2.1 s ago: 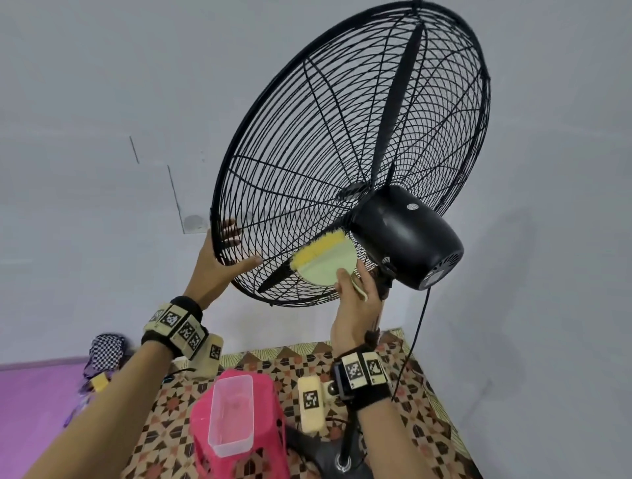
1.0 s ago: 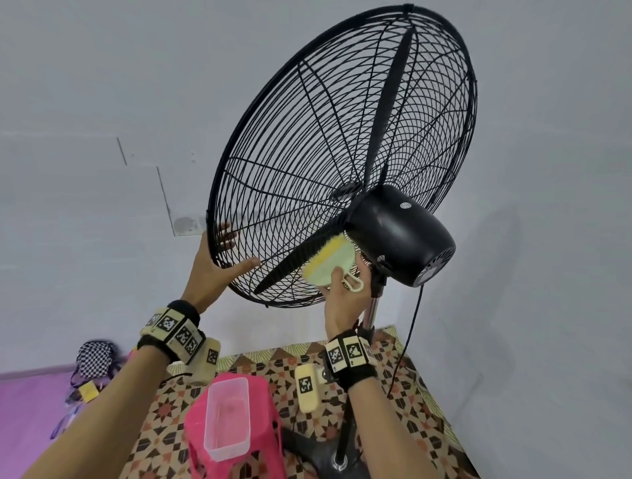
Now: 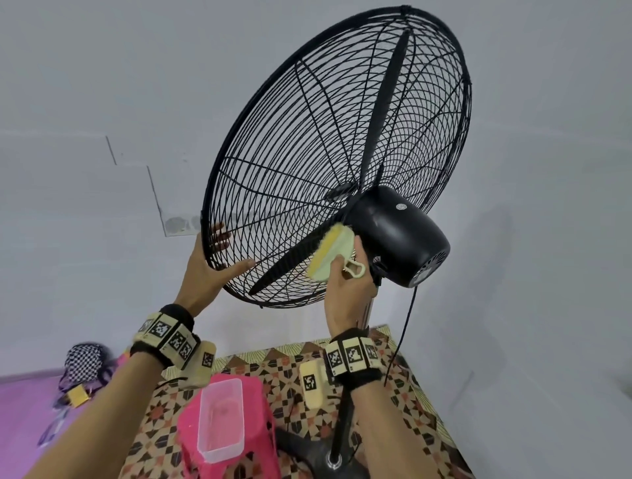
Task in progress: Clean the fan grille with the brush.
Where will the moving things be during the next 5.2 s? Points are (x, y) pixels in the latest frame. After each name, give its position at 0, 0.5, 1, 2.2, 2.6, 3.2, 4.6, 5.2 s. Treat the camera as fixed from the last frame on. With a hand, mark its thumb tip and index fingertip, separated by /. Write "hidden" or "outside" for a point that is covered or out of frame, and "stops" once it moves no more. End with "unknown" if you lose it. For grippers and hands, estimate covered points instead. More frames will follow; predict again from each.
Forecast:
pale green brush with yellow bristles: (332, 253) (333, 250) (333, 257) (325, 270) (319, 274) (320, 281) (298, 292) (273, 318)
left hand: (252, 262)/(224, 224) (251, 261)/(222, 224) (249, 262)/(220, 224) (249, 265)/(220, 226) (248, 264)/(218, 227) (251, 265)/(222, 228) (254, 285)/(230, 255) (253, 285)/(231, 257)
right hand: (342, 259)/(356, 241) (337, 257)/(353, 239) (335, 264)/(349, 241) (335, 276)/(348, 257) (327, 279)/(340, 263) (326, 285)/(346, 269) (301, 308)/(323, 291) (281, 329)/(300, 310)

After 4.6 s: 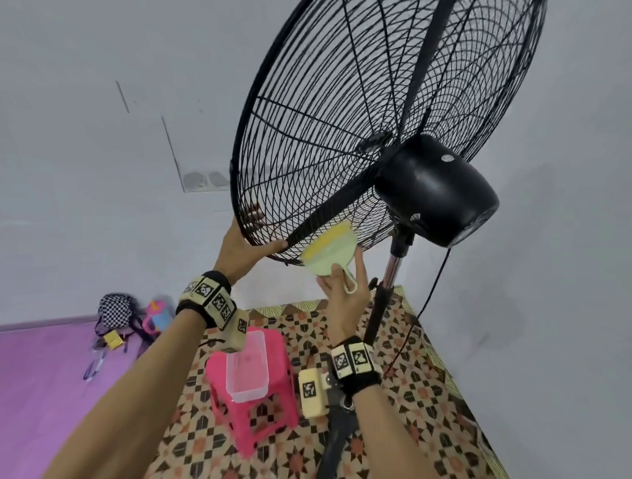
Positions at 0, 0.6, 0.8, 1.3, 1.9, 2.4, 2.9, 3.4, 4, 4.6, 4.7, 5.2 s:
pale green brush with yellow bristles: (331, 250) (305, 275) (331, 254) (307, 267) (285, 283) (275, 279) (295, 279) (318, 288) (314, 283) (304, 277) (283, 280) (295, 284)
left hand: (288, 241)/(259, 211) (285, 241)/(260, 212) (285, 242)/(260, 215) (276, 241)/(260, 218) (278, 242)/(263, 218) (275, 242)/(261, 218) (278, 242)/(262, 218) (280, 241)/(262, 216) (290, 256)/(266, 223) stops
right hand: (335, 267)/(358, 250) (314, 287)/(332, 268) (336, 272)/(360, 257) (311, 284)/(333, 266) (275, 297)/(284, 292) (272, 289)/(275, 285) (289, 290)/(295, 286) (309, 297)/(311, 298) (298, 297)/(297, 295) (291, 287)/(293, 286) (277, 299)/(277, 296) (293, 306)/(294, 304)

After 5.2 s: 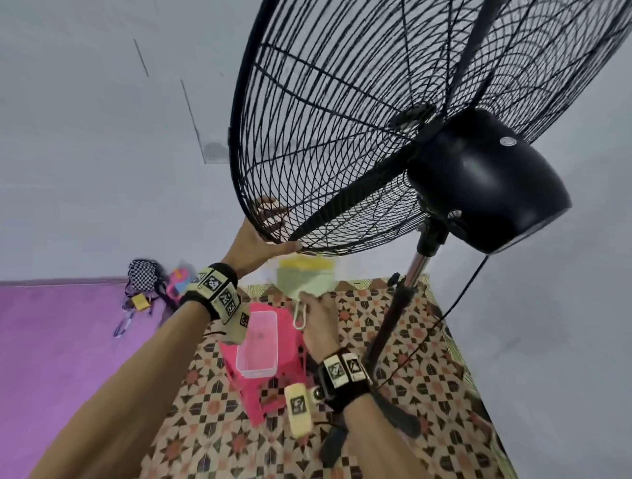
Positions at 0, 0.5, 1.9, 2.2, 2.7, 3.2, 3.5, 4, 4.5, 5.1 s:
pale green brush with yellow bristles: (305, 276) (329, 271) (355, 263) (340, 262) (367, 253) (364, 236) (373, 239) (372, 231) (368, 232) (395, 225)
left hand: (298, 246)/(280, 211) (303, 247)/(285, 215) (302, 246)/(284, 215) (300, 246)/(285, 215) (308, 247)/(292, 220) (312, 248)/(293, 224) (313, 247)/(293, 220) (323, 250)/(288, 227) (321, 250)/(274, 227) (326, 248)/(302, 237)
right hand: (300, 299)/(303, 296) (327, 286)/(327, 279) (357, 279)/(356, 269) (352, 283)/(349, 269) (371, 269)/(369, 260) (370, 254)/(366, 241) (377, 254)/(374, 245) (382, 247)/(378, 236) (385, 252)/(381, 240) (403, 237)/(402, 228)

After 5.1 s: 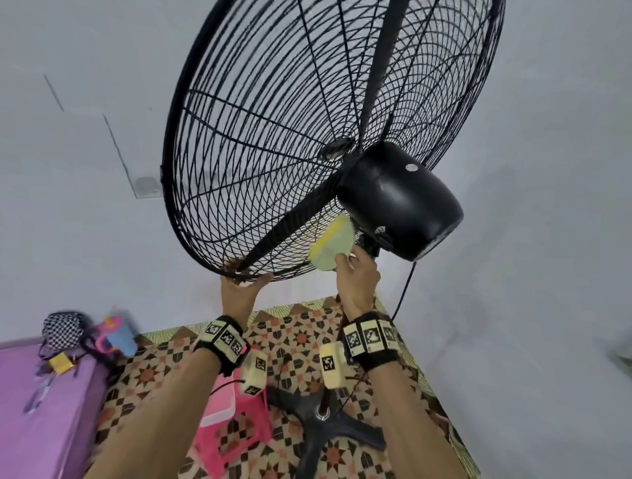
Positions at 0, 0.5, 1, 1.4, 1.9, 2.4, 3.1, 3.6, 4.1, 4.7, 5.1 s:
pale green brush with yellow bristles: (333, 244) (327, 241) (322, 238) (324, 236) (327, 237) (336, 242) (319, 263) (337, 243) (335, 243) (310, 274) (302, 285)
right hand: (342, 254)/(340, 246) (334, 251)/(332, 244) (339, 253)/(335, 242) (333, 248)/(328, 238) (338, 254)/(337, 243) (348, 252)/(345, 244) (327, 269)/(325, 267) (345, 256)/(346, 246) (341, 256)/(347, 241) (316, 286)/(320, 270) (310, 296)/(315, 280)

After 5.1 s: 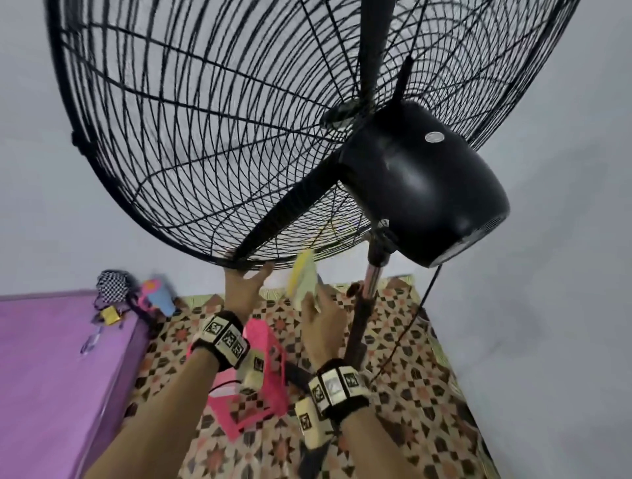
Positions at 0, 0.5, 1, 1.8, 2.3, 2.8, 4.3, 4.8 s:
pale green brush with yellow bristles: (302, 278) (305, 286) (313, 273) (293, 287) (303, 296) (301, 292) (336, 268) (336, 262)
right hand: (309, 292)/(318, 273) (313, 300)/(314, 294) (318, 291)/(319, 285) (290, 296)/(287, 307) (295, 309)/(291, 315) (295, 301)/(294, 305) (317, 280)/(326, 274) (311, 270)/(324, 270)

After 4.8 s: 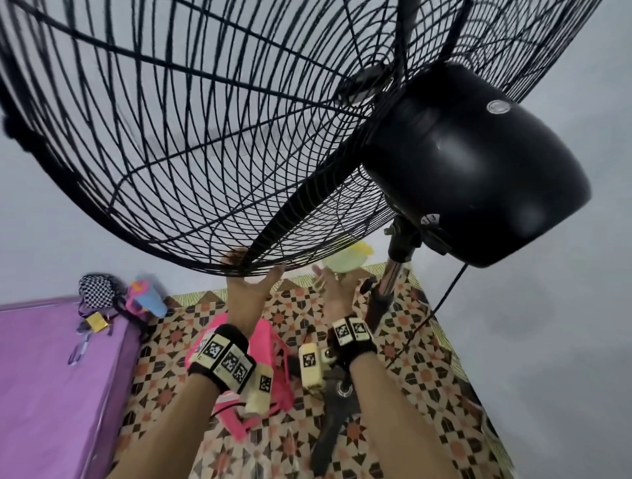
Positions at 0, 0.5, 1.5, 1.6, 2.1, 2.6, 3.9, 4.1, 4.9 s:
pale green brush with yellow bristles: (348, 257) (333, 267) (341, 269) (366, 256) (351, 255) (326, 263) (348, 253) (359, 239) (366, 226)
left hand: (284, 267)/(253, 251) (280, 266)/(252, 248) (284, 264)/(247, 251) (284, 263)/(247, 248) (288, 261)/(242, 248) (295, 265)/(274, 249) (296, 259)/(269, 246) stops
right hand: (321, 267)/(334, 266) (316, 287)/(322, 280) (334, 295)/(336, 281) (357, 281)/(363, 266) (350, 271)/(357, 257) (332, 287)/(336, 264) (347, 274)/(355, 250) (346, 258)/(358, 235) (353, 246)/(370, 227)

